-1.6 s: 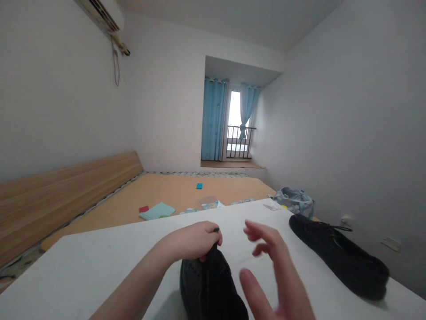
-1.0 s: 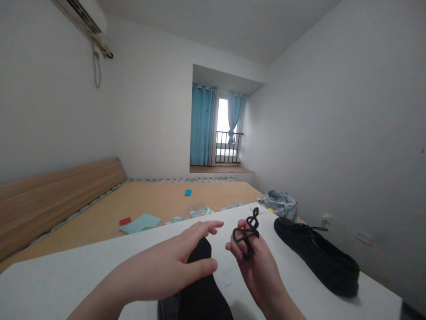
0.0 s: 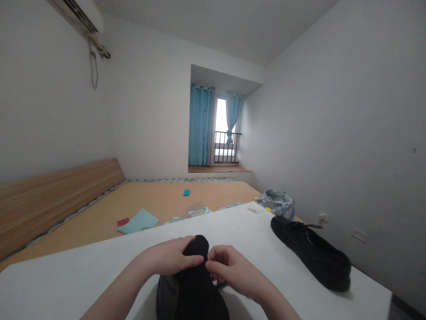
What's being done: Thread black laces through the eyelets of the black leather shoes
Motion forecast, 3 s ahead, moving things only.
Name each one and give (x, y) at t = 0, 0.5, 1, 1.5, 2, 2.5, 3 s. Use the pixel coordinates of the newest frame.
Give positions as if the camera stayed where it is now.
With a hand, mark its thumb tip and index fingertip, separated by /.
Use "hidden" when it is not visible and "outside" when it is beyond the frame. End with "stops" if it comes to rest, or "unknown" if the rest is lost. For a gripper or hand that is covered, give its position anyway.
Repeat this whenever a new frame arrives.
black leather shoe: (177, 292) (177, 292) (177, 292) (177, 292) (177, 292) (177, 292) (181, 318)
black insole: (202, 283) (226, 280) (226, 244) (214, 249) (214, 237) (238, 265) (220, 296)
left hand: (202, 259)/(198, 241) (207, 224)/(206, 226) (204, 218)/(201, 221) (196, 212)/(194, 210) (199, 212)/(198, 210) (204, 246)/(194, 238) (189, 265)/(188, 272)
right hand: (207, 266)/(209, 271) (220, 245)/(223, 247) (227, 235)/(225, 246) (211, 255)/(214, 229) (209, 257)/(218, 221) (224, 236)/(232, 249) (243, 316)/outside

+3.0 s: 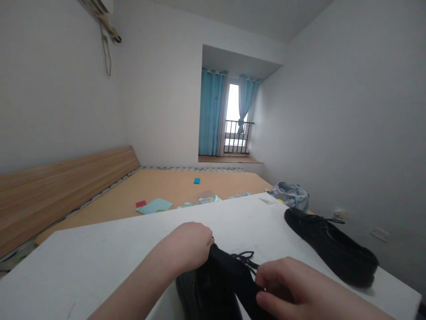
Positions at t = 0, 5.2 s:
left hand: (206, 245)/(205, 251) (215, 249)/(212, 254)

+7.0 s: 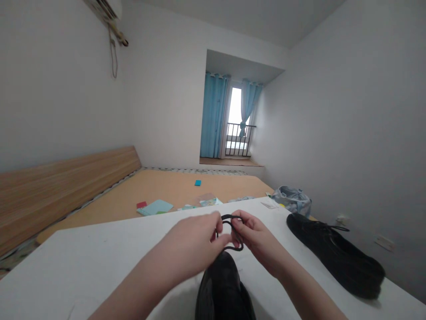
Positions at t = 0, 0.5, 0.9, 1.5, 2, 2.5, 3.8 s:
black leather shoe: (224, 290) (224, 290) (224, 290) (224, 290) (224, 290) (230, 310) (231, 307)
black shoelace: (231, 231) (206, 244) (217, 220) (214, 248) (210, 234) (243, 251) (255, 280)
left hand: (229, 240)/(223, 242) (217, 218)/(220, 228) (178, 188)/(179, 184) (175, 187)/(178, 184) (123, 172)/(136, 171) (229, 273)/(235, 283) (234, 261)/(235, 264)
right hand: (231, 219)/(231, 226) (243, 215)/(234, 221) (271, 207)/(270, 206) (276, 204)/(268, 212) (278, 219)/(280, 221) (255, 280)/(259, 282) (245, 269)/(240, 274)

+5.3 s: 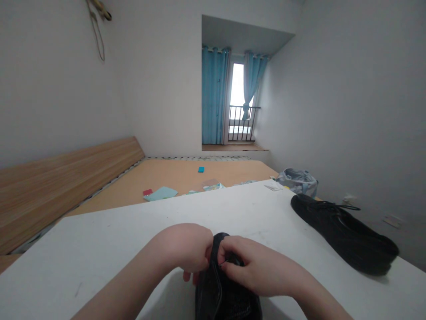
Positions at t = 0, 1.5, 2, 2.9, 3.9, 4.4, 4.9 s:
black leather shoe: (225, 293) (225, 284) (225, 284) (223, 283) (222, 288) (222, 291) (218, 295)
black shoelace: (217, 256) (230, 233) (233, 240) (223, 227) (263, 277) (265, 274) (269, 270)
left hand: (202, 266)/(198, 284) (231, 205)/(232, 215) (244, 210)/(246, 221) (207, 248)/(205, 251) (218, 246)/(236, 248) (218, 267)/(220, 265) (218, 258)/(223, 261)
right hand: (231, 275)/(221, 271) (231, 209)/(227, 217) (236, 213)/(226, 236) (224, 226)/(225, 240) (279, 267)/(284, 284) unknown

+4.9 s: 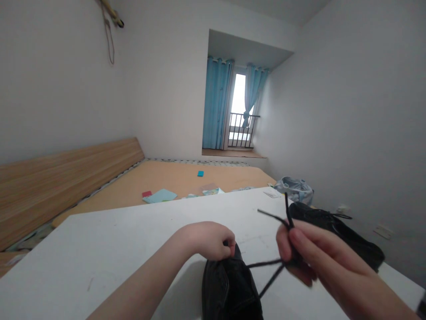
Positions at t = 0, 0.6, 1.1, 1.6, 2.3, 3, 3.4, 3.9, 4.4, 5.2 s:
black leather shoe: (229, 288) (227, 292) (225, 293) (225, 292) (232, 279) (232, 279) (232, 279) (234, 292) (233, 291) (229, 287)
black shoelace: (280, 258) (271, 242) (277, 251) (253, 247) (246, 211) (224, 240) (233, 258) (257, 275) (255, 278) (258, 256)
left hand: (228, 256)/(231, 260) (237, 282)/(236, 263) (237, 297)/(237, 262) (236, 279)/(236, 265) (253, 239)/(246, 243) (192, 173)/(194, 166) (212, 190)/(214, 178) (251, 277)/(245, 286) (243, 274)/(244, 289) (252, 233)/(249, 249)
right hand: (284, 220)/(280, 251) (271, 202)/(278, 232) (281, 208)/(290, 241) (261, 208)/(269, 241) (256, 191)/(256, 195) (263, 190)/(260, 196) (265, 232)/(266, 253) (264, 289)/(275, 305) (265, 301)/(268, 317) (257, 239)/(257, 271)

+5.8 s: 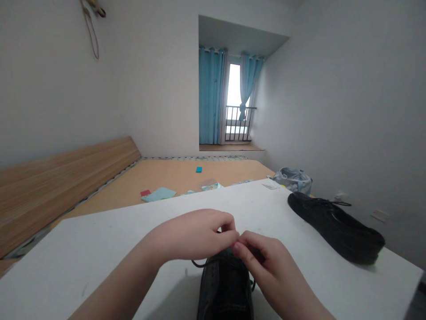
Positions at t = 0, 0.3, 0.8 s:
black shoelace: (223, 258) (206, 262) (225, 275)
left hand: (235, 234)/(229, 246) (214, 241)/(210, 251) (204, 270)/(203, 268)
right hand: (233, 243)/(236, 262) (222, 255)/(224, 265) (232, 282)/(229, 296)

